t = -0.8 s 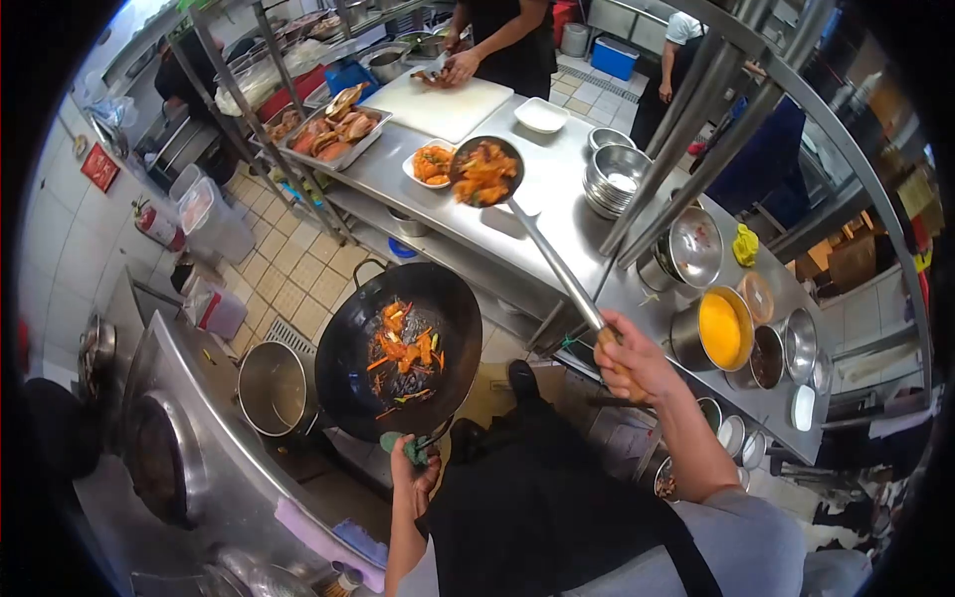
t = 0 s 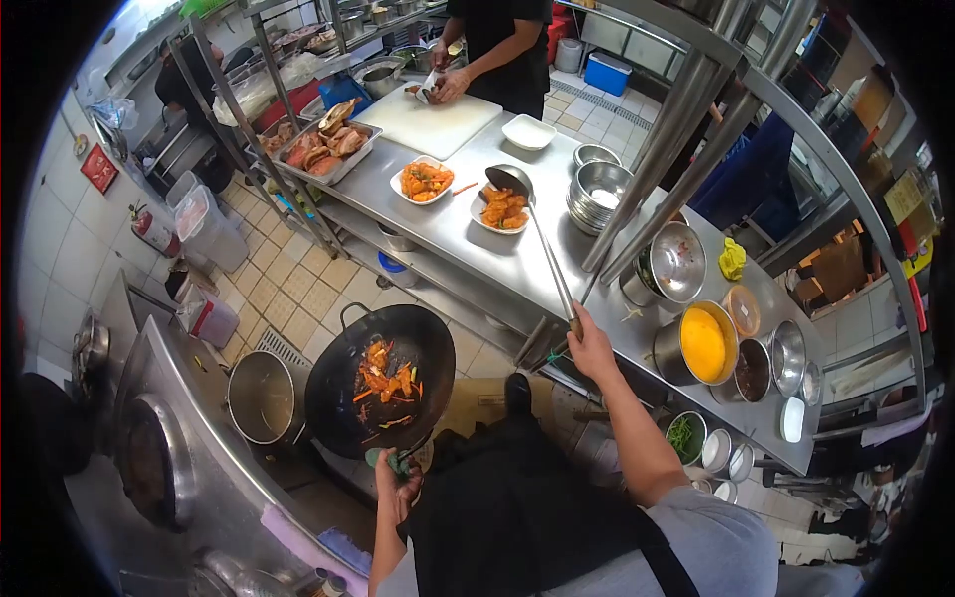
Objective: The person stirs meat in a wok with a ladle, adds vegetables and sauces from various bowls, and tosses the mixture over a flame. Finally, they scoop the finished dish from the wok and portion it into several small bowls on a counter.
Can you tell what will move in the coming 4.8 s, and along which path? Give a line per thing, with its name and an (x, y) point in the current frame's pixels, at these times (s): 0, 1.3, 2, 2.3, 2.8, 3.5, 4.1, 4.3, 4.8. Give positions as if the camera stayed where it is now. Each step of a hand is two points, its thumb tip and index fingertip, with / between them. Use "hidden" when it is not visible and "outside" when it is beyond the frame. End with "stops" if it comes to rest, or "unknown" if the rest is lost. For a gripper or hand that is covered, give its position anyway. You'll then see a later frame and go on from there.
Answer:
long-handled metal ladle: (542, 239) (405, 416) (484, 283) (536, 249) (558, 235) (434, 330) (414, 399) (425, 357) (416, 412)
green cloth pot holder: (386, 460) (395, 433) (380, 464) (382, 467) (388, 460) (382, 450) (385, 452) (378, 471) (397, 437)
left hand: (391, 447)/(400, 448) (405, 426)/(406, 429) (387, 452)/(394, 457) (390, 455)/(396, 459) (396, 447)/(402, 450) (391, 440)/(396, 443) (394, 443)/(396, 447) (386, 461)/(390, 466) (406, 429)/(406, 432)
right hand: (571, 335)/(578, 302) (489, 435)/(476, 424) (551, 383)/(545, 349) (565, 341)/(570, 310) (578, 332)/(587, 301) (502, 394)/(494, 363) (518, 424)/(499, 421) (489, 404)/(479, 383) (498, 432)/(483, 426)

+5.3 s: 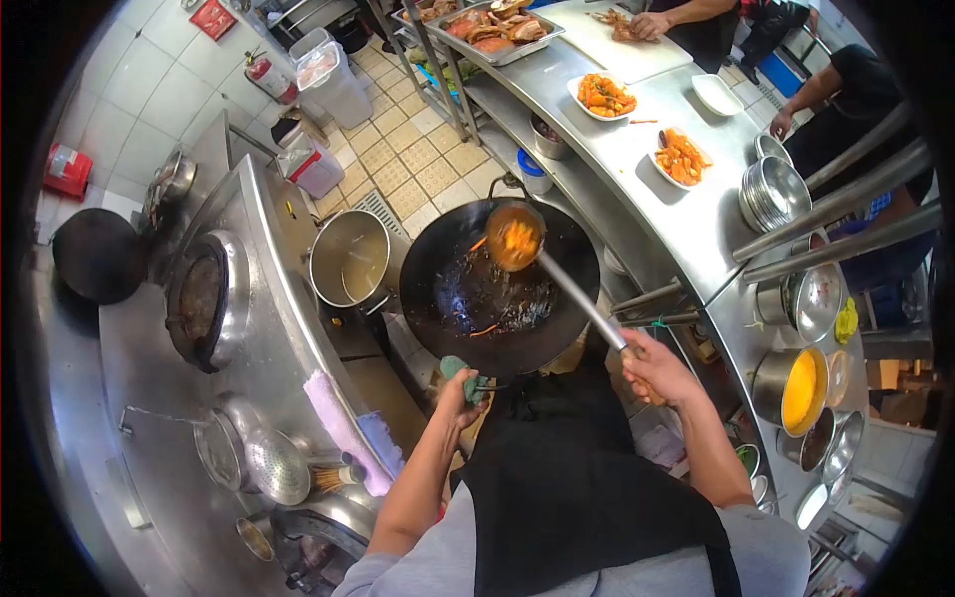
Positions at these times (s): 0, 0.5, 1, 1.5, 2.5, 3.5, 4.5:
black wok: (500, 287) (510, 279) (478, 288) (484, 277) (506, 282) (509, 316) (528, 303)
long-handled metal ladle: (564, 281) (510, 301) (554, 302) (532, 322) (538, 326) (750, 212) (735, 205)
green cloth pot holder: (460, 375) (487, 341) (434, 360) (453, 339) (468, 343) (479, 371) (508, 364)
left hand: (473, 369)/(475, 375) (501, 336)/(499, 340) (449, 358)/(446, 360) (469, 339)/(462, 332) (480, 334)/(480, 340) (491, 359)/(493, 366) (515, 351)/(520, 355)
right hand: (624, 364)/(616, 336) (568, 360)/(558, 343) (609, 377)/(602, 350) (636, 393)/(611, 379) (609, 386)/(593, 371) (750, 328)/(763, 294) (737, 338)/(754, 307)

